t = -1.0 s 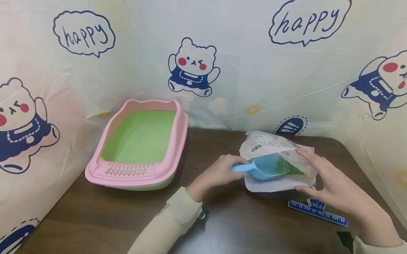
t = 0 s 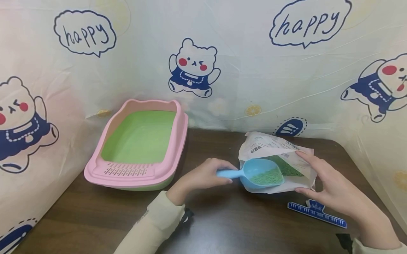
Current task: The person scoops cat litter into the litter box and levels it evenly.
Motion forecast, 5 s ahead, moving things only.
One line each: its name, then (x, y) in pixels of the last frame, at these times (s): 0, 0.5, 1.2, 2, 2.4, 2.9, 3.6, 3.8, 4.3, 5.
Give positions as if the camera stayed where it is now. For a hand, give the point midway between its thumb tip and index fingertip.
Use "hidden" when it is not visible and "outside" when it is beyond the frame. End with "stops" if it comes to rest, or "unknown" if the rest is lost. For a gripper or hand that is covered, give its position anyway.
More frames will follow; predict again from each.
light blue plastic scoop: (256, 174) (249, 174) (235, 175) (215, 170) (201, 164) (181, 156) (148, 149) (143, 148) (133, 141) (132, 142)
left hand: (229, 178) (221, 179) (206, 180) (186, 177) (172, 173) (152, 166) (118, 163) (113, 163) (103, 157) (105, 154)

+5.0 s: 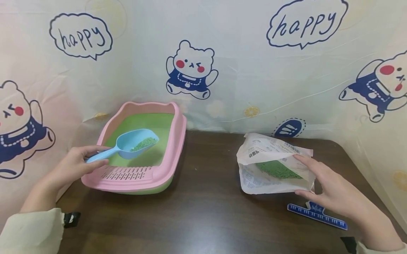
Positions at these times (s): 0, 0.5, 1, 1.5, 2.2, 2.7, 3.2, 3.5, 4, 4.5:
left hand: (102, 158) (103, 155) (104, 152) (106, 150) (105, 148) (100, 146) (100, 145) (102, 146) stops

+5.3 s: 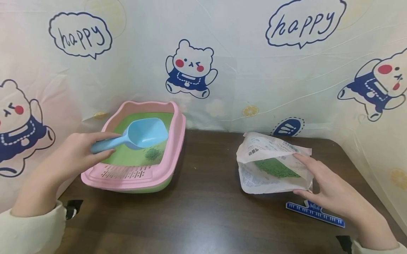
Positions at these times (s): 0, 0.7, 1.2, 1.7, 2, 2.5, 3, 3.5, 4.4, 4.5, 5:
light blue plastic scoop: (138, 135) (159, 144) (183, 148) (204, 155) (212, 162) (226, 172) (238, 177) (245, 176) (253, 175) (254, 174) (256, 173)
left hand: (110, 146) (130, 155) (155, 157) (173, 163) (182, 168) (197, 175) (211, 180) (219, 178) (230, 179) (232, 178) (237, 177)

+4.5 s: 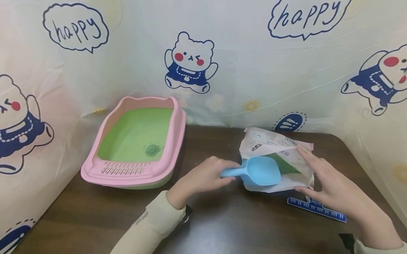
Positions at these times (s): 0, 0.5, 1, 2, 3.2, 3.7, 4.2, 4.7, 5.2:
light blue plastic scoop: (256, 171) (257, 169) (258, 169) (261, 166) (269, 163) (269, 162) (270, 161) (267, 164) (265, 166)
left hand: (233, 175) (238, 174) (239, 173) (241, 171) (250, 168) (255, 164) (256, 163) (251, 167) (243, 169)

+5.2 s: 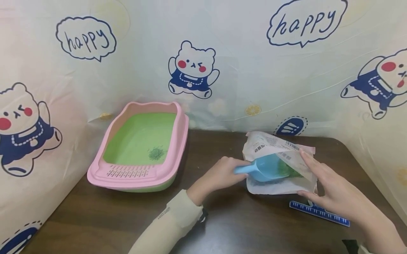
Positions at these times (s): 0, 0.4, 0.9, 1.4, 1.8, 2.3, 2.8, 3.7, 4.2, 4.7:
light blue plastic scoop: (266, 169) (259, 171) (259, 172) (255, 173) (243, 173) (228, 171) (213, 166) (186, 155) (173, 148) (162, 148)
left hand: (244, 172) (237, 175) (232, 177) (225, 177) (215, 177) (200, 175) (185, 172) (158, 164) (145, 158) (134, 158)

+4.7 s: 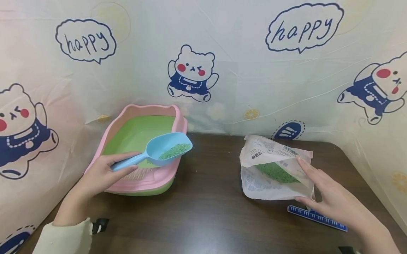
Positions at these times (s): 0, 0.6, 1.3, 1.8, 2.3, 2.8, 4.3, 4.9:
light blue plastic scoop: (160, 150) (148, 150) (136, 146) (133, 145) (131, 145) (131, 144) stops
left hand: (132, 161) (119, 163) (108, 159) (106, 158) (105, 156) (107, 153) (112, 145) (109, 143)

